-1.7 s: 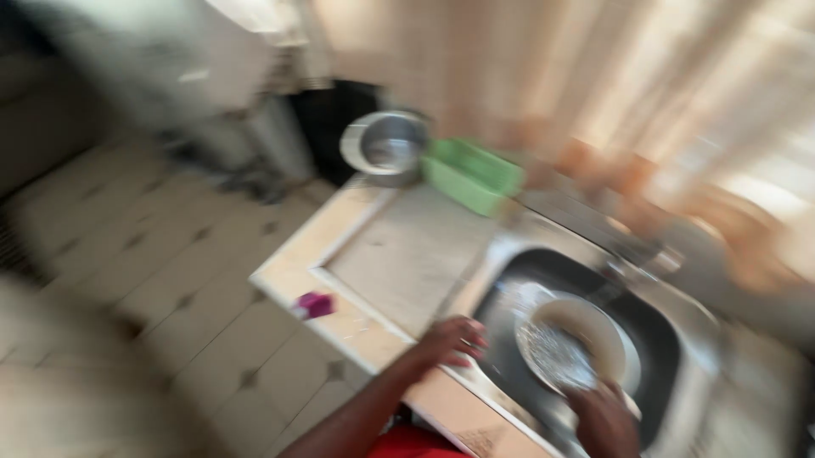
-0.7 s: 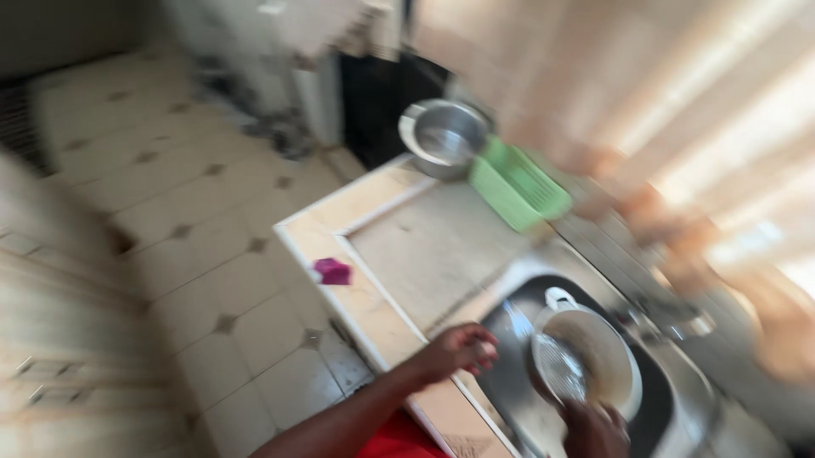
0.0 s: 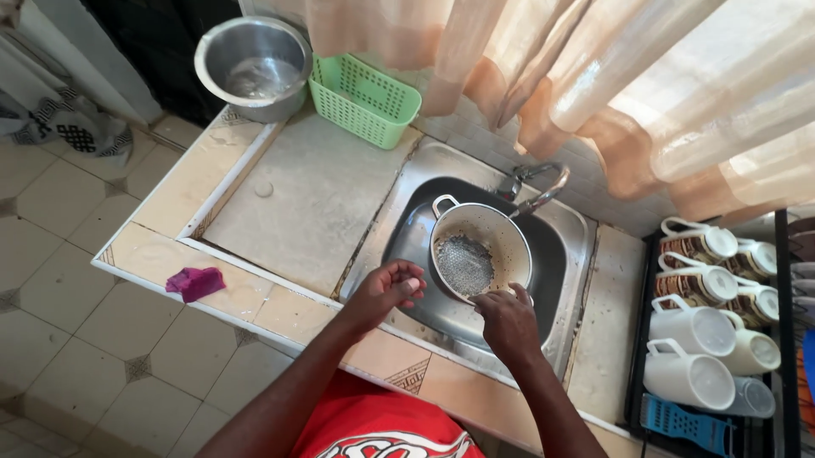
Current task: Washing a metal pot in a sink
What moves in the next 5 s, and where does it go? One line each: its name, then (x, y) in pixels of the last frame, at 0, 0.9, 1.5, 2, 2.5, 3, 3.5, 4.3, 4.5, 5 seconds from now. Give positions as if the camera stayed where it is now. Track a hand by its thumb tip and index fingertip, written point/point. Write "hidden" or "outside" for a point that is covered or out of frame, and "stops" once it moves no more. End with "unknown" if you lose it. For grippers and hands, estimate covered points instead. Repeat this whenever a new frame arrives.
two-handled metal pot: (480, 253) (497, 255) (491, 244) (495, 269) (495, 250) (496, 249) (488, 238) (481, 217) stops
left hand: (416, 283)/(420, 274) (443, 275)/(433, 263) (445, 262)/(442, 240) (456, 245)/(449, 257) (463, 221)/(453, 219) (460, 209)/(436, 209) (435, 214)/(449, 218) (427, 206)/(444, 206) stops
right hand: (480, 309)/(474, 305) (488, 305)/(485, 305) (499, 304)/(515, 282) (531, 282)/(540, 278) (543, 274)/(540, 279) (552, 277)/(543, 279) (551, 270)/(535, 269) (453, 294)/(460, 270) (459, 294)/(466, 271) (462, 291)/(467, 278)

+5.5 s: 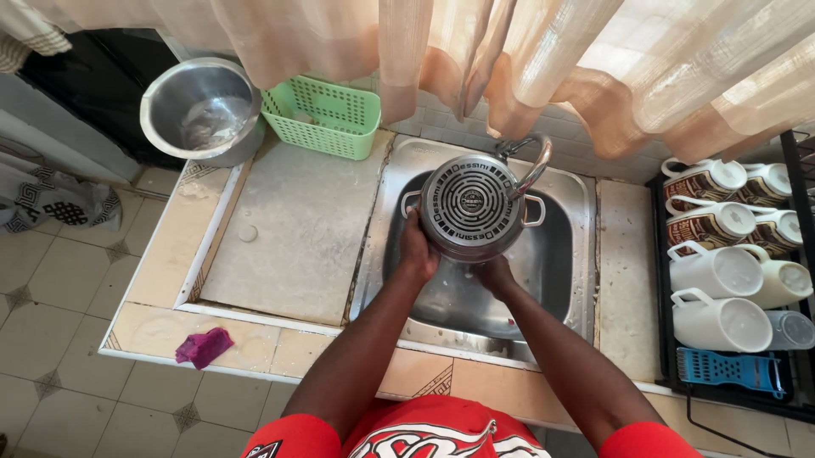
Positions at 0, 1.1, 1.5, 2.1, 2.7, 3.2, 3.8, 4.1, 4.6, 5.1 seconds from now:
right hand: (480, 267)/(482, 272) (481, 340)/(479, 333) (471, 355)/(468, 345) (410, 306)/(405, 294) (468, 305)/(463, 300) (528, 298)/(524, 291) (584, 199)/(580, 177) (551, 219)/(546, 212) (477, 280)/(473, 274) (471, 273)/(470, 273)

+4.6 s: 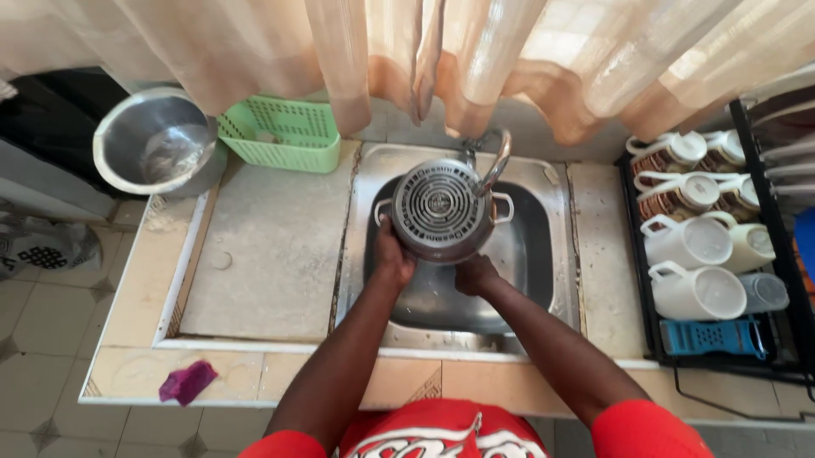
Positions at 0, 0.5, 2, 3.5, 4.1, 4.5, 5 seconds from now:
two-handled metal pot: (443, 210) (443, 205) (451, 222) (455, 234) (467, 253) (474, 244) (482, 238)
left hand: (383, 213)/(404, 205) (385, 211)/(407, 205) (398, 207)/(403, 208) (424, 212)/(425, 228) (449, 206)/(450, 217) (485, 192)/(474, 205) (505, 203)/(497, 185)
right hand: (459, 274)/(456, 268) (453, 267)/(452, 267) (484, 198)/(487, 191) (445, 205)/(447, 190) (449, 214)/(459, 210) (491, 183)/(486, 206) (523, 196)/(510, 218)

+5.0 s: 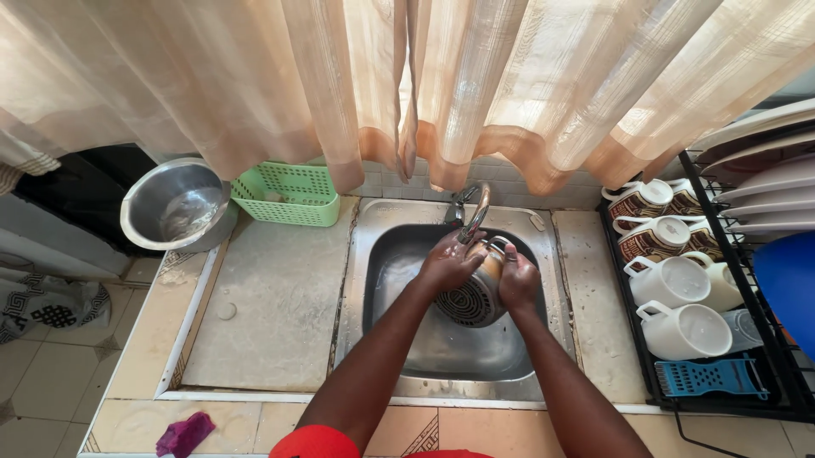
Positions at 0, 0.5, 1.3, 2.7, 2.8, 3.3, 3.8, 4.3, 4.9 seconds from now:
two-handled metal pot: (472, 285) (466, 283) (469, 269) (455, 272) (454, 271) (454, 272) (463, 285) (443, 269) (453, 273)
left hand: (489, 251)/(483, 235) (434, 247)/(439, 244) (406, 258)/(418, 258) (389, 271)/(418, 258) (390, 271)/(419, 257) (390, 268)/(418, 257) (403, 262)/(428, 259) (374, 261)/(401, 254) (394, 270)/(425, 262)
right hand: (508, 244)/(499, 265) (520, 255)/(500, 273) (518, 275)/(493, 272) (447, 286)/(482, 251) (443, 288)/(481, 251) (427, 289)/(443, 257) (435, 249)/(438, 243) (463, 227)/(463, 237) (502, 265)/(492, 256)

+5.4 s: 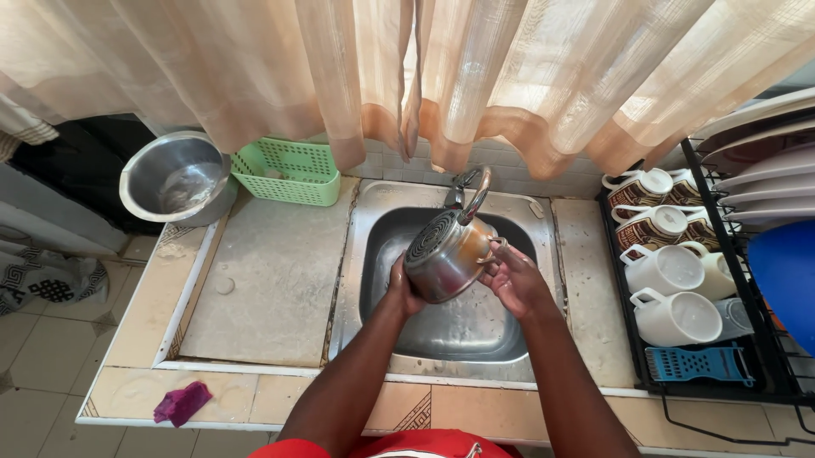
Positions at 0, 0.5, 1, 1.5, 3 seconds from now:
two-handled metal pot: (451, 256) (455, 242) (454, 245) (457, 265) (489, 273)
left hand: (407, 247)/(437, 249) (403, 250)/(414, 260) (402, 237)/(403, 241) (413, 245)/(407, 233) (384, 290)/(387, 285)
right hand: (494, 246)/(486, 242) (507, 234)/(499, 241) (509, 265)/(494, 267) (503, 281)/(490, 300) (521, 289)/(527, 293)

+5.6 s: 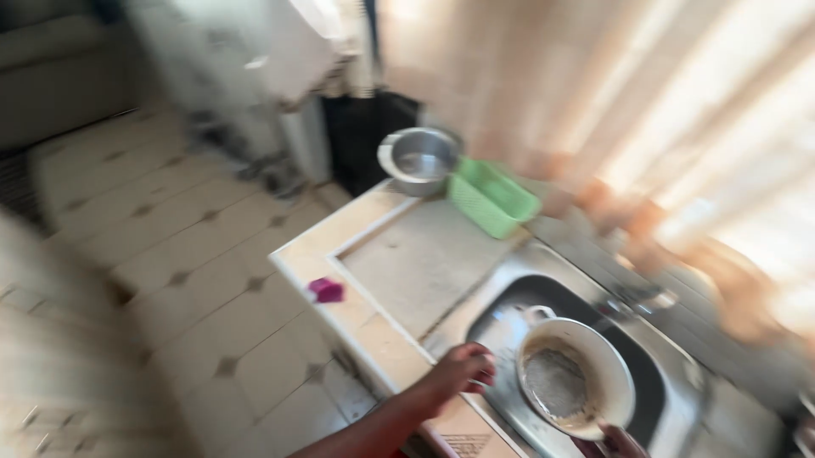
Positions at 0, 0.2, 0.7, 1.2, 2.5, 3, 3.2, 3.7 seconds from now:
two-handled metal pot: (576, 377) (585, 380) (571, 375) (564, 344) (582, 338) (588, 341) (582, 337) (573, 313)
left hand: (492, 361)/(495, 359) (498, 356)/(499, 359) (510, 336)/(512, 342) (515, 333)/(516, 336) (549, 315)/(535, 314) (556, 295)/(568, 318) (556, 296)/(567, 315) (533, 284)/(557, 310)
right hand: (602, 422)/(590, 418) (608, 424)/(605, 422) (604, 420)/(599, 418) (595, 386)/(609, 397) (570, 373)/(557, 370) (572, 377)/(544, 374) (570, 378)/(548, 367) (598, 324)/(594, 329)

